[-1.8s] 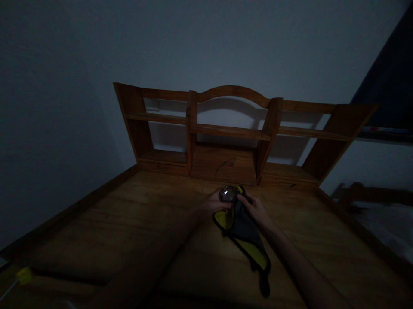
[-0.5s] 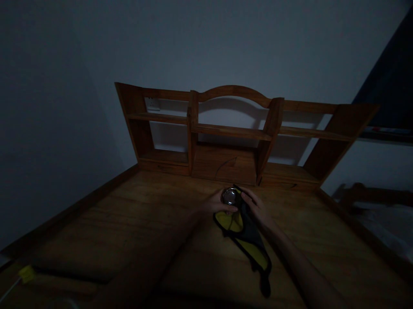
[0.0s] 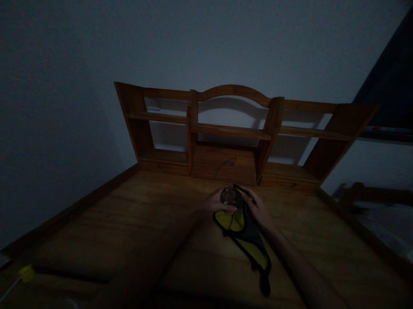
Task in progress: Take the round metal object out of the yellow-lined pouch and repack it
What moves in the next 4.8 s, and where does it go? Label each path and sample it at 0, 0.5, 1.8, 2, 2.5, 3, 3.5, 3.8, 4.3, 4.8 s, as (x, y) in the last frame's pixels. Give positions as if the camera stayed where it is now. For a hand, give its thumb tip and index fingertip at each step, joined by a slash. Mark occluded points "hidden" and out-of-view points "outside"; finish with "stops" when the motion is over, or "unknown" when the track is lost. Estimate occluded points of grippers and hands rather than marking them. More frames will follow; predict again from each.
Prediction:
round shiny metal object: (230, 197) (231, 198) (233, 202) stops
left hand: (236, 211)/(236, 193) (236, 211)/(236, 195) (237, 215)/(239, 200) (237, 214)/(239, 198) (236, 214)/(238, 197) (238, 218)/(240, 198) (237, 220)/(237, 196) (237, 215)/(237, 200) (232, 200)/(235, 198) (230, 199)/(234, 193)
right hand: (244, 193)/(238, 187) (244, 194)/(238, 187) (245, 193)/(239, 188) (248, 189)/(234, 188) (240, 197)/(238, 189) (239, 197)/(241, 197) (239, 195)/(243, 198) (241, 193)/(244, 198) (241, 194)/(237, 190) (240, 196)/(236, 187)

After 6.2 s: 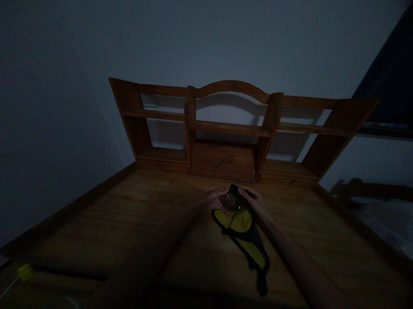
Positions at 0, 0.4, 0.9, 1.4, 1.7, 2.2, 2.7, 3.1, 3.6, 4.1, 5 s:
left hand: (228, 189)/(234, 193) (230, 192)/(236, 193) (230, 193)/(235, 194) (228, 191)/(234, 193) (229, 192)/(234, 194) (231, 194)/(236, 194) (231, 194)/(235, 194) (232, 196)/(235, 194) (232, 207)/(233, 198) (233, 210)/(234, 199) (235, 213)/(238, 192)

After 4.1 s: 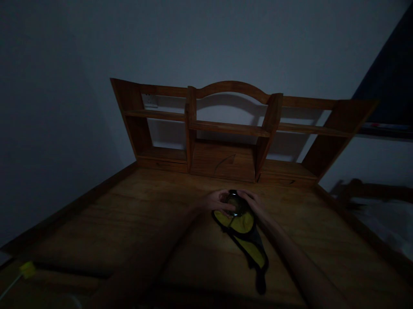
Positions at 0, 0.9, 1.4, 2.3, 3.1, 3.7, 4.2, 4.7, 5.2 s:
round shiny metal object: (231, 203) (232, 203) (231, 196) (229, 193) (229, 194) (228, 194) (227, 192) (226, 188) (226, 188)
gray and yellow cloth pouch: (245, 233) (246, 234) (245, 230) (246, 229) (247, 229) (248, 226) (247, 215) (244, 222) (244, 223)
left hand: (233, 210)/(234, 199) (235, 213)/(238, 192) (232, 200)/(234, 193) (229, 200)/(232, 188) (230, 201)/(234, 189) (226, 187)/(231, 186) (225, 184)/(228, 183) (227, 187)/(228, 184) (227, 187)/(229, 184)
right hand: (238, 192)/(235, 192) (240, 191)/(235, 193) (241, 190)/(236, 185) (241, 191)/(239, 187) (240, 193)/(239, 192) (246, 189)/(246, 188) (248, 188)/(246, 184) (233, 202)/(227, 192) (235, 205)/(227, 196)

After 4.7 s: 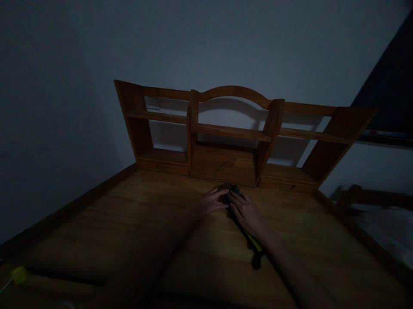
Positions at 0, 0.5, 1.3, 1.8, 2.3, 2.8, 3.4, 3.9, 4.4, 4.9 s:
right hand: (234, 206)/(228, 196) (235, 210)/(228, 200) (236, 210)/(229, 193) (236, 210)/(229, 198) (236, 211)/(229, 200) (235, 214)/(227, 201) (232, 218)/(226, 203) (230, 211)/(226, 205) (236, 205)/(230, 203) (236, 211)/(228, 203)

